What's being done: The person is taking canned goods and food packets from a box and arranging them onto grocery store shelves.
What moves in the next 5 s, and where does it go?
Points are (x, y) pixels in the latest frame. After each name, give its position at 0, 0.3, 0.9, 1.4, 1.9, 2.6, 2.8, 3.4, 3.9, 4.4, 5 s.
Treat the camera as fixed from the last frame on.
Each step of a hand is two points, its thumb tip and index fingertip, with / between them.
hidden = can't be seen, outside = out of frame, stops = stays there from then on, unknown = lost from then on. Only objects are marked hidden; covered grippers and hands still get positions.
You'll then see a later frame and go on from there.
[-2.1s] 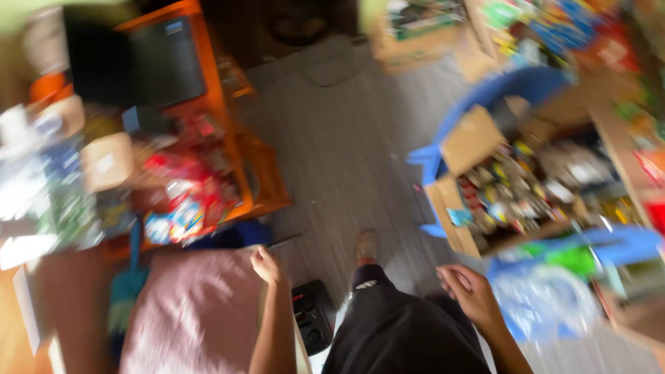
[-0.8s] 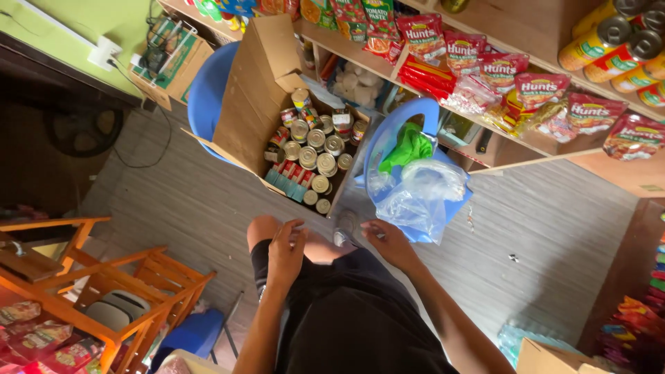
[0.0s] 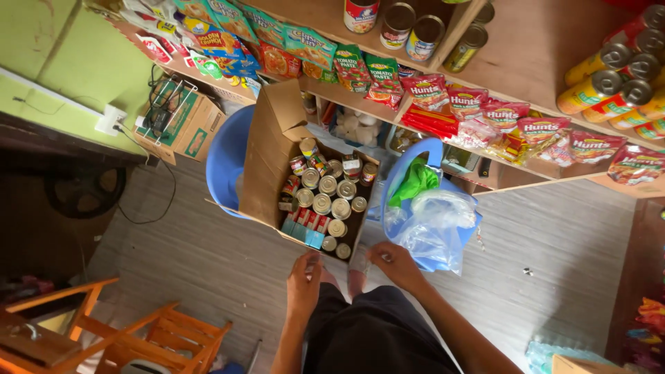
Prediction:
small red-and-white can: hidden hidden hidden (291, 170) (286, 164) (322, 148) (326, 145) (337, 147) (364, 186) (363, 123) (374, 14)
left hand: (318, 263)/(316, 254) (306, 231)/(301, 222) (298, 181)/(286, 171) (301, 169)/(294, 161) (295, 162)/(278, 158) (323, 107)/(347, 96) (317, 90)/(346, 88) (334, 138)/(346, 131) (359, 189)/(368, 168) (361, 127)/(356, 105) (379, 35)/outside
right hand: (370, 255)/(369, 253) (356, 236)/(359, 239) (327, 234)/(331, 232) (325, 243)/(327, 241) (332, 241)/(332, 238) (334, 150)/(330, 144) (337, 141)/(336, 140) (318, 152)/(348, 108) (440, 148)/(412, 108) (368, 139)/(380, 121) (361, 157)/(361, 147)

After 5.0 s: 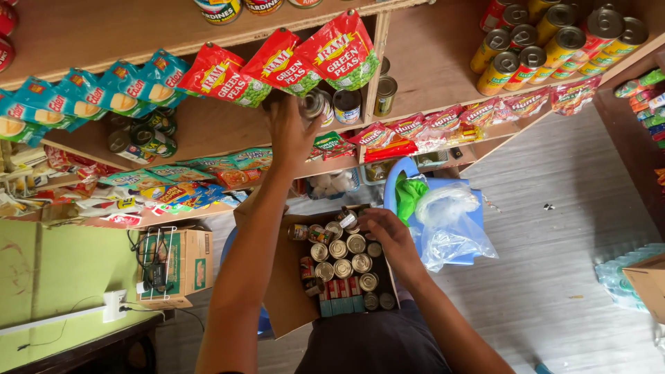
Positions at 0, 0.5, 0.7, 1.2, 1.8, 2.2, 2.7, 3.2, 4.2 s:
small dark-labelled can: hidden hidden hidden hidden hidden (355, 241) (359, 247) (360, 227) (218, 152)
left hand: (324, 117)/(300, 90) (323, 111)/(308, 80) (322, 112)/(309, 84) (323, 113)/(314, 82) (357, 250)/(350, 229) (358, 247)/(353, 231) (346, 239)/(355, 244) (362, 237)/(349, 212) (229, 153)/(208, 142)
right hand: (370, 224)/(364, 214) (373, 231)/(366, 220) (371, 231)/(365, 221) (369, 233)/(363, 223) (395, 252)/(387, 256) (395, 261)/(390, 262) (368, 263)/(366, 233) (370, 252)/(372, 222) (370, 260)/(370, 236)

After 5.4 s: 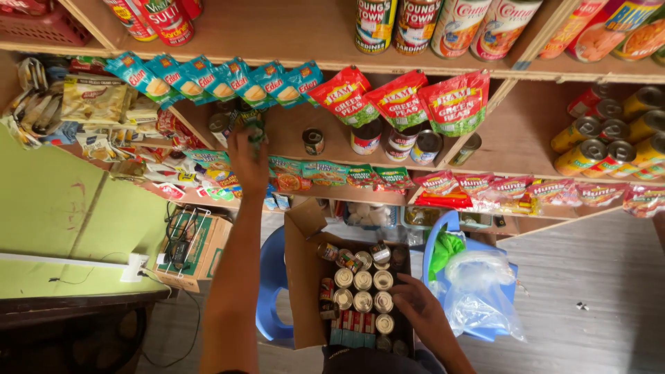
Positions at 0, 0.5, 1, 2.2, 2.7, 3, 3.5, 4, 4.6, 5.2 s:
green Mega sardines can: (251, 133) (307, 17) (322, 7) (338, 23) (330, 20) stops
green Mega sardines can: (250, 117) (250, 117) (250, 117) (250, 117) (250, 117) (249, 119) (248, 121) (271, 159) (331, 262) (338, 255)
left hand: (266, 143)/(252, 131) (325, 24)/outside (340, 40)/outside (342, 51)/(307, 3) (266, 165)/(252, 155) (253, 123)/(244, 109) (247, 125)/(247, 114) (264, 160)/(250, 137) (322, 276)/(311, 229) (328, 272)/(326, 222)
right hand: (398, 299)/(398, 277) (399, 297)/(399, 272) (400, 299)/(401, 276) (401, 320)/(397, 297) (405, 333)/(402, 311) (369, 320)/(368, 300) (333, 312)/(334, 293) (341, 297)/(345, 275) (316, 285)/(334, 251) (327, 281)/(344, 241)

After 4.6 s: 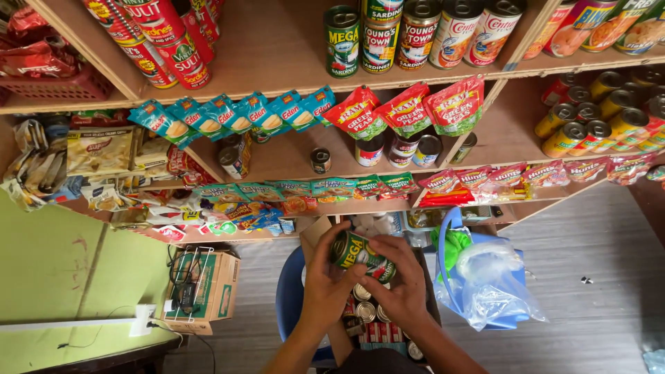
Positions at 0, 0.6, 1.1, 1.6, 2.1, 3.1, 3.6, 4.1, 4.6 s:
green Mega sardines can: (364, 258) (372, 248) (373, 249) (358, 215) (298, 23) outside outside outside outside
left hand: (365, 267)/(346, 227) (370, 262)/(358, 218) (370, 266)/(360, 219) (358, 230)/(338, 189) (306, 22)/outside outside outside (262, 55)/(263, 32) (275, 138)/(263, 116)
right hand: (358, 278)/(371, 243) (369, 271)/(380, 232) (374, 267)/(383, 234) (372, 256)/(393, 213) (380, 265)/(388, 233) (367, 269)/(368, 243) (366, 271)/(367, 245) (372, 271)/(373, 249) (375, 275)/(372, 259)

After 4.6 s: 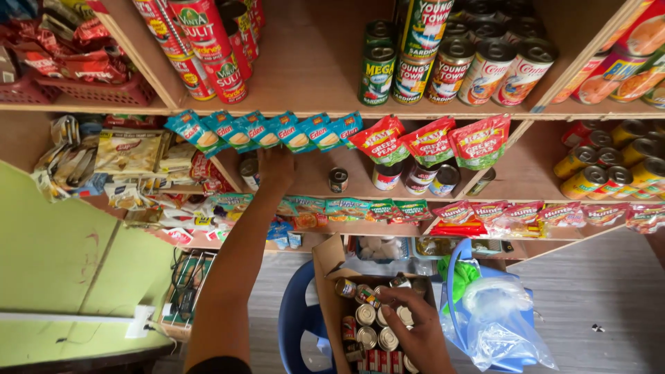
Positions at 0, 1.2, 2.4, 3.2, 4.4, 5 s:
green Mega sardines can: (276, 152) (308, 78) (373, 17) (368, 17) stops
promo multipack of cans: (250, 169) (250, 169) hidden (254, 170) (239, 274) (221, 151)
left hand: (294, 161)/(284, 139) (319, 87)/(302, 52) (355, 45)/(364, 5) (266, 185)/(240, 170) (218, 306)/(201, 289) (217, 209)/(159, 178)
right hand: (385, 310)/(383, 293) (363, 298)/(362, 282) (378, 297)/(376, 286) (384, 313)/(381, 303) (366, 324)/(361, 313) (366, 317)/(362, 305)

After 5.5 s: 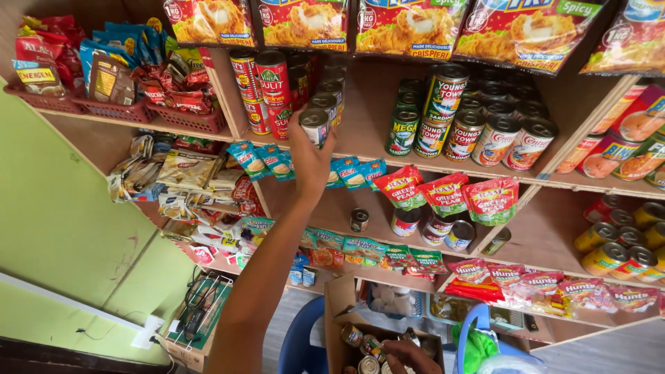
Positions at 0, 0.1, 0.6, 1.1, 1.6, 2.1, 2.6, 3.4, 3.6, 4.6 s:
promo multipack of cans: (323, 107) (323, 106) (323, 114) (319, 95) (314, 104) (314, 99) hidden hidden hidden (301, 125)
small can with colourful label: (373, 346) (373, 346) (373, 346) (373, 346) (373, 346) (373, 346) (373, 346) (373, 346) (390, 355) (394, 344)
left hand: (334, 131)/(305, 108) (335, 129)/(302, 105) (328, 147)/(304, 117) (351, 129)/(340, 107) (356, 122)/(352, 110) (353, 116)/(352, 104) (405, 261)/(406, 253) outside/(382, 373) (406, 357)/(395, 345) (395, 338)/(381, 328)
right hand: (390, 355)/(389, 345) (392, 357)/(391, 347) (391, 359)/(389, 349) (396, 358)/(395, 347) (397, 362)/(395, 350) (401, 366)/(398, 352) outside/(432, 369) outside outside outside

